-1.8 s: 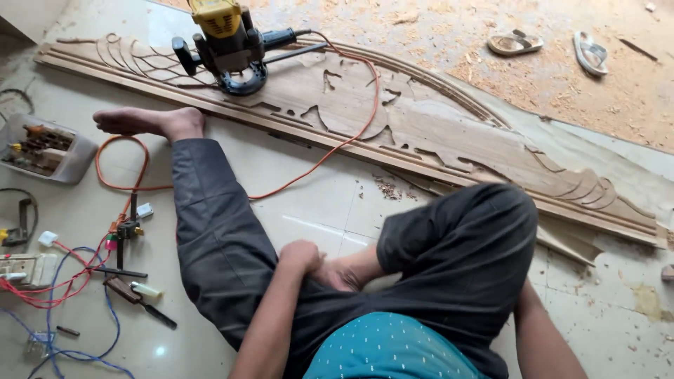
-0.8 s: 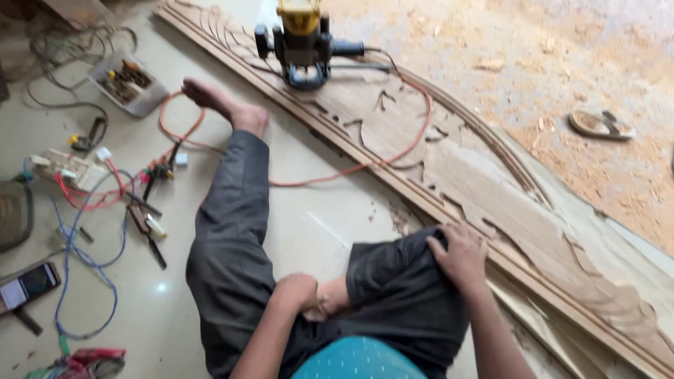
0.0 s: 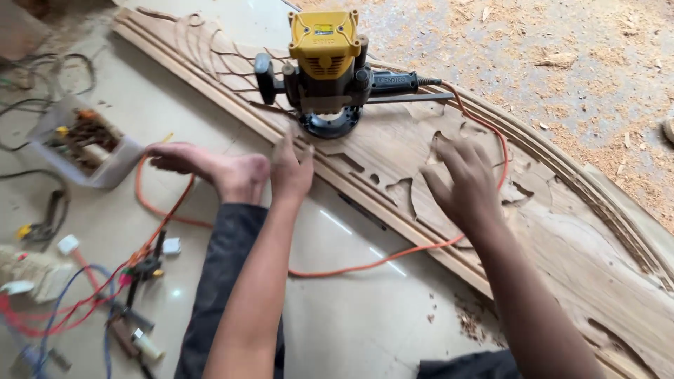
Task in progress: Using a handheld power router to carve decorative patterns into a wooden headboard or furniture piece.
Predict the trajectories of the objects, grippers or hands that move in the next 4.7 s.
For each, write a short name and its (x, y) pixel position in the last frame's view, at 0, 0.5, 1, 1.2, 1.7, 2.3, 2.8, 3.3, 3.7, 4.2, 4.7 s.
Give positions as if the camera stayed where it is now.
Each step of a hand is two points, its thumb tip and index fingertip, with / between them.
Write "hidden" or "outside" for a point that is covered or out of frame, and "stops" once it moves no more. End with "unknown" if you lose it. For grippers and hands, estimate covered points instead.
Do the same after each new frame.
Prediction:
yellow and black plunge router: (326, 76) (315, 66) (321, 54) (320, 52) (333, 48) (349, 52) stops
left hand: (311, 147)/(293, 131) (300, 109)/(285, 97) (312, 96)/(301, 81) (313, 93)/(303, 82) (318, 83)/(308, 76) (321, 86)/(313, 77) stops
right hand: (425, 171)/(435, 147) (383, 60)/(368, 50) (387, 37)/(375, 29) (386, 37)/(375, 27) (400, 38)/(386, 30) (410, 49)/(395, 35) (367, 89)/(379, 83) (368, 88)/(374, 85) stops

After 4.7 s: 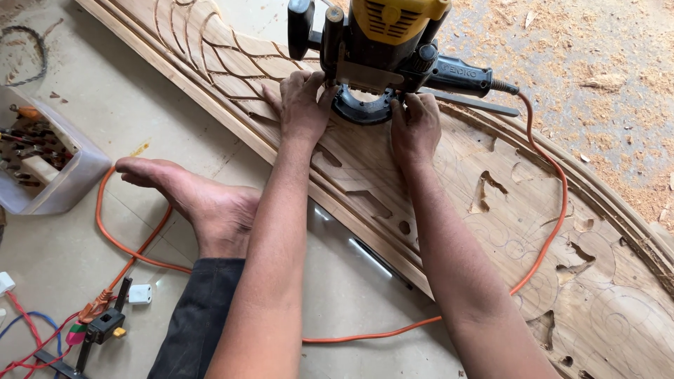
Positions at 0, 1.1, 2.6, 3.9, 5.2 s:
yellow and black plunge router: (377, 53) (376, 54) (368, 53) (364, 56) (359, 60)
left hand: (335, 88)/(327, 78) (334, 85)/(327, 74) (329, 81)/(321, 69) (325, 82)/(314, 70) (322, 89)/(314, 78)
right hand: (394, 102)/(400, 100) (393, 99)/(396, 95) (386, 101)/(390, 96) (383, 104)/(387, 92) (381, 108)/(386, 95)

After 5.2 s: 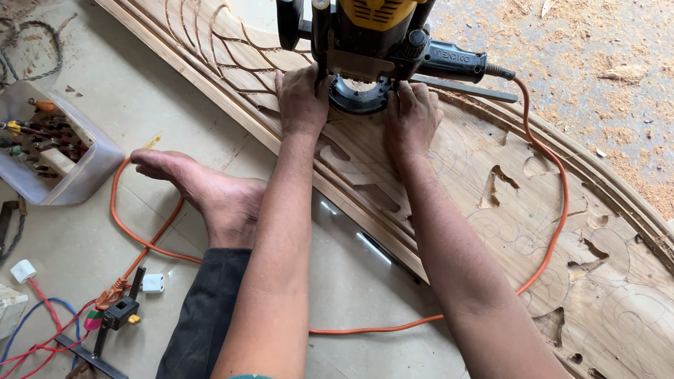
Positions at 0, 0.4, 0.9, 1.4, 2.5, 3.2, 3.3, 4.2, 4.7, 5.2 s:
yellow and black plunge router: (368, 44) (368, 47) (367, 49) (368, 51) (365, 55) (364, 57) (364, 57) (361, 60) stops
left hand: (330, 76)/(322, 65) (330, 76)/(323, 67) (329, 79)/(321, 71) (329, 80)/(322, 72) (332, 83)/(323, 75) (333, 85)/(324, 79) (332, 86)/(324, 79) (334, 90)/(323, 85) stops
right hand: (391, 94)/(396, 80) (391, 95)/(396, 82) (391, 96)/(397, 85) (393, 97)/(399, 86) (396, 101)/(400, 90) (399, 103)/(402, 91) (399, 103)/(402, 92) stops

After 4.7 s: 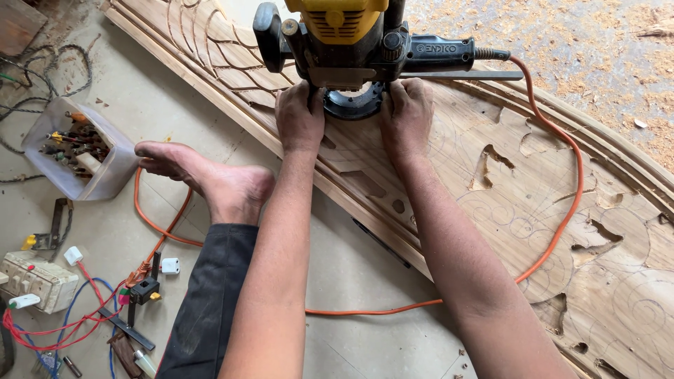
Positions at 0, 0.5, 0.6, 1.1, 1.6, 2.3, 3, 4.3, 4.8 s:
yellow and black plunge router: (341, 55) (340, 56) (340, 55) (339, 57) (338, 61) (334, 66) (333, 68) (342, 71) (344, 74)
left hand: (320, 87)/(312, 86) (320, 90)/(310, 86) (320, 91)/(311, 86) (320, 92)/(311, 89) (319, 96)/(309, 90) (318, 101)/(308, 95) (318, 104)/(308, 96) (325, 104)/(317, 100) (326, 105)/(318, 102)
right hand: (387, 95)/(387, 80) (387, 95)/(389, 79) (388, 96)/(389, 81) (387, 97)/(389, 82) (385, 99)/(387, 85) (384, 102)/(385, 87) (383, 103)/(385, 91) (392, 105)/(392, 95) (392, 107)/(393, 96)

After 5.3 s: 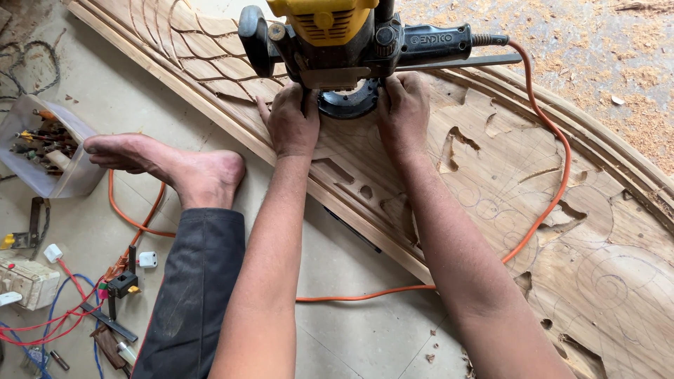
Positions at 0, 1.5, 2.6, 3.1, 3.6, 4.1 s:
yellow and black plunge router: (331, 55) (335, 56) (339, 57) (348, 48) (330, 69) (378, 17)
left hand: (315, 89)/(304, 87) (316, 90)/(308, 85) (319, 92)/(312, 88) (306, 96)/(304, 83) (321, 73)/(310, 56) (328, 85)/(316, 70)
right hand: (383, 89)/(383, 79) (388, 90)/(388, 80) (388, 91)/(389, 82) (430, 96)/(426, 93) (333, 108)/(331, 106) (346, 96)/(351, 91)

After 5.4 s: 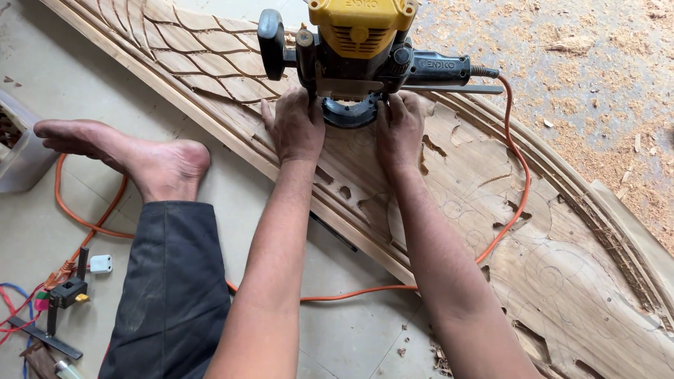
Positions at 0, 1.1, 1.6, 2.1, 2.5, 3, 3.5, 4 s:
yellow and black plunge router: (355, 63) (367, 66) (370, 67) (374, 68) (376, 68) (378, 68) (380, 67) (386, 66)
left hand: (318, 98)/(308, 92) (323, 99)/(314, 93) (325, 99)/(317, 93) (326, 100)/(321, 94) (327, 100)/(322, 94) (329, 99)/(323, 93) (333, 99)/(326, 93) (334, 99)/(326, 90)
right hand: (381, 103)/(384, 96) (387, 105)/(389, 96) (389, 107)/(391, 97) (391, 107)/(394, 100) (392, 107)/(395, 101) (393, 106)/(398, 101) stops

